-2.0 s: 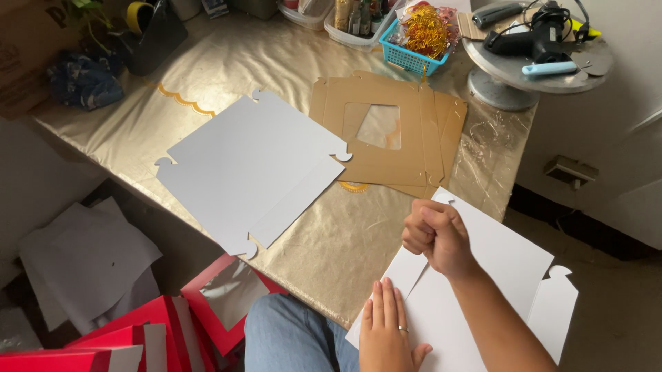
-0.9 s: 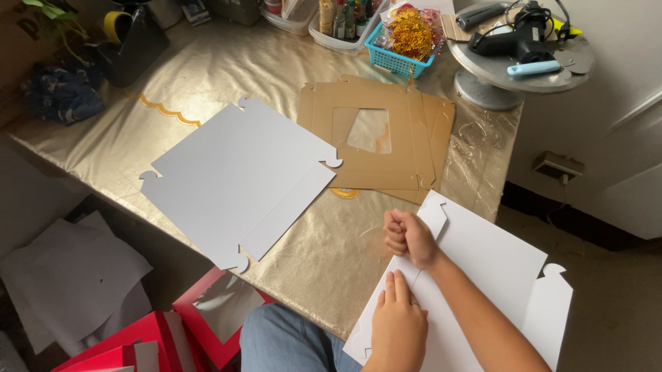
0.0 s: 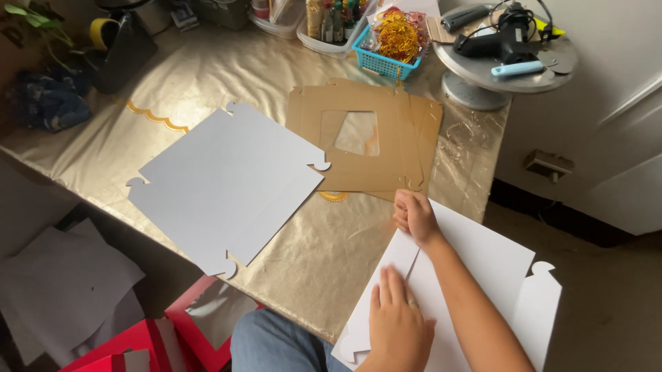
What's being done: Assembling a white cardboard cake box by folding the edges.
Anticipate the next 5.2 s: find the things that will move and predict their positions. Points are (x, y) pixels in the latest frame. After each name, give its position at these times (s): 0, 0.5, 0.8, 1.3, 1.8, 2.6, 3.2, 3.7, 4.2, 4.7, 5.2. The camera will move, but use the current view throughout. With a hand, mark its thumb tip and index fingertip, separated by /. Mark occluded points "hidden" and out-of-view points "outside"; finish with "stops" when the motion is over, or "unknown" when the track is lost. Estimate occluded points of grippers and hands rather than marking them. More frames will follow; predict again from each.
white cardboard cake box blank: (455, 302) (457, 300) (459, 300) (455, 297) (456, 307) (459, 306) (462, 299) (459, 303) (436, 306) (435, 308) (424, 299)
left hand: (433, 320)/(398, 277) (441, 314)/(404, 260) (444, 317)/(408, 265) (419, 354)/(389, 304) (409, 365)/(374, 313) (352, 367)/(356, 363) (373, 356)/(352, 324) (382, 335)/(363, 305) (328, 337)/(325, 332) outside outside/(385, 366)
right hand: (402, 194)/(410, 210) (445, 166)/(448, 185) (420, 171)/(427, 188) (391, 193)/(399, 208) (376, 203)/(391, 221) (342, 276)/(360, 282) (440, 263)/(452, 278) (398, 288)/(425, 245) (332, 311)/(350, 257) (408, 368)/(410, 289) outside/(446, 368)

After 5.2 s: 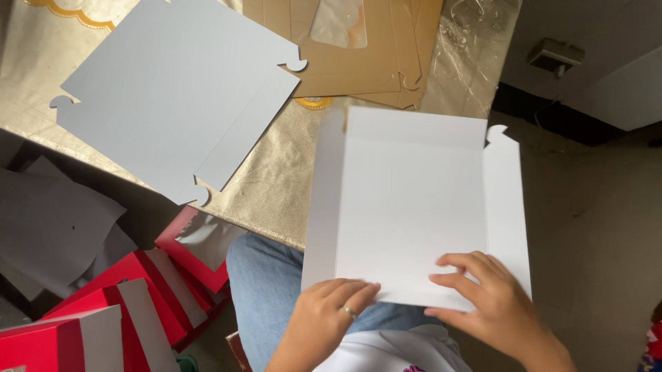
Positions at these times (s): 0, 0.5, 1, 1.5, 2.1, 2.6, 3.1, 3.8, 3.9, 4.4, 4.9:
white cardboard cake box blank: (414, 215) (409, 183) (408, 162) (396, 166) (387, 180) (384, 178) (389, 182) (405, 176) (405, 176) (405, 182) (410, 180)
left hand: (368, 304)/(373, 284) (365, 256)/(360, 250) (349, 273)/(351, 239) (321, 266)/(319, 234) (310, 221)/(305, 196) (300, 234)/(256, 202) (304, 232)/(241, 211) (307, 221)/(305, 210) stops
right hand: (431, 314)/(435, 280) (431, 270)/(433, 263) (433, 278)/(417, 247) (405, 234)/(404, 204) (351, 262)/(319, 245) (325, 279)/(312, 245) (332, 199)/(342, 227) (305, 217)/(320, 232) (309, 201)/(329, 223) (315, 220)/(335, 239) (310, 227)/(307, 244)

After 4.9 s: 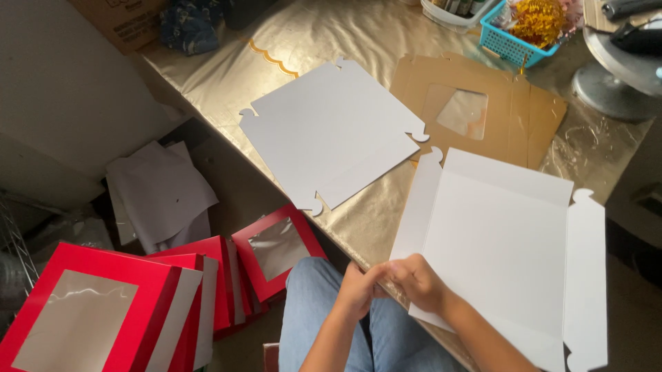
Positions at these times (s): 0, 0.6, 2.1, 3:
left hand: (384, 262)/(385, 254) (382, 260)/(386, 252) (380, 268)/(382, 257) (372, 266)/(366, 249)
right hand: (393, 264)/(384, 279) (378, 242)/(395, 265) (381, 254)/(390, 279) (370, 270)/(380, 291)

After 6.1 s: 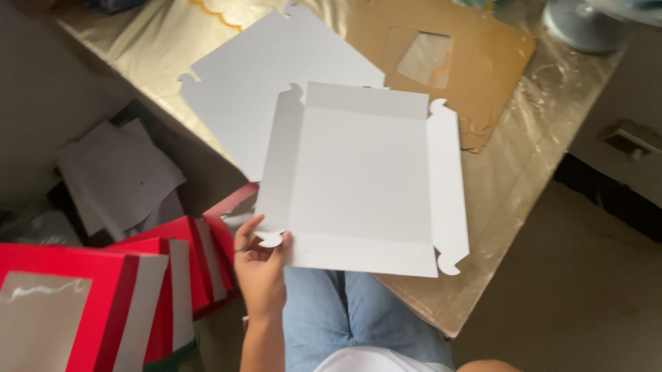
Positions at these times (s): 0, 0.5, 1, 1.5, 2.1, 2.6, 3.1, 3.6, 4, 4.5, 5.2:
white cardboard cake box blank: (362, 176) (343, 180) (346, 183) (344, 187) (343, 188) (336, 185) stops
left hand: (289, 236)/(265, 216) (293, 249)/(271, 227) (386, 295)/(386, 256) (394, 298)/(392, 252) (375, 304)/(391, 254) (382, 294)/(404, 251) (388, 296)/(404, 255) (386, 294)/(402, 256) (387, 294)/(399, 258) (380, 280)/(382, 249) (379, 278)/(379, 241)

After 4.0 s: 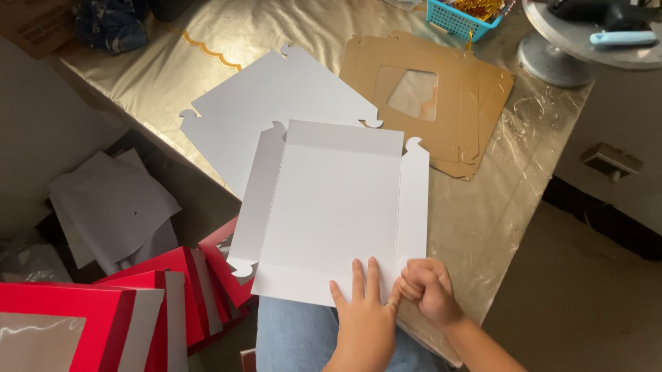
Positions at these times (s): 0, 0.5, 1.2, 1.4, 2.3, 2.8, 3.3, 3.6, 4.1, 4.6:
white cardboard cake box blank: (333, 210) (335, 209) (332, 210) (332, 208) (331, 212) (332, 211) (333, 213) (331, 212) (345, 204) (320, 185)
left hand: (383, 320)/(395, 284) (376, 306)/(378, 274) (374, 303)/(375, 266) (374, 304)/(375, 266) (378, 310)/(376, 267) (378, 311)/(375, 265) (382, 313)/(375, 267) (387, 321)/(378, 274) (353, 307)/(379, 286) (254, 267)/(224, 240)
right hand: (417, 265)/(429, 287) (429, 226)/(439, 255) (394, 268)/(412, 285) (400, 262)/(420, 285) (392, 249)/(408, 271) (449, 278)/(457, 305) (405, 274)/(423, 292) (401, 252)/(418, 273) (570, 267)/(560, 297) (474, 256)/(474, 245)

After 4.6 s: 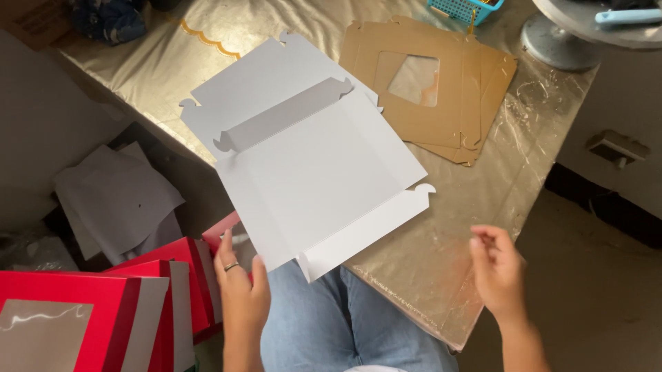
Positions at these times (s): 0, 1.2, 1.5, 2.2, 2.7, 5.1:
white cardboard cake box blank: (321, 174) (369, 184) (369, 185) (373, 185) (371, 189) (355, 188)
left hand: (256, 257)/(226, 231) (438, 305)/(426, 257) (436, 304)/(425, 257) (435, 285)/(433, 248) (435, 289)/(431, 250) (407, 291)/(404, 266)
right hand: (477, 243)/(478, 232) (449, 266)/(477, 243) (469, 261)/(479, 241) (444, 266)/(451, 240) (450, 215)/(456, 244) (436, 229)/(435, 268)

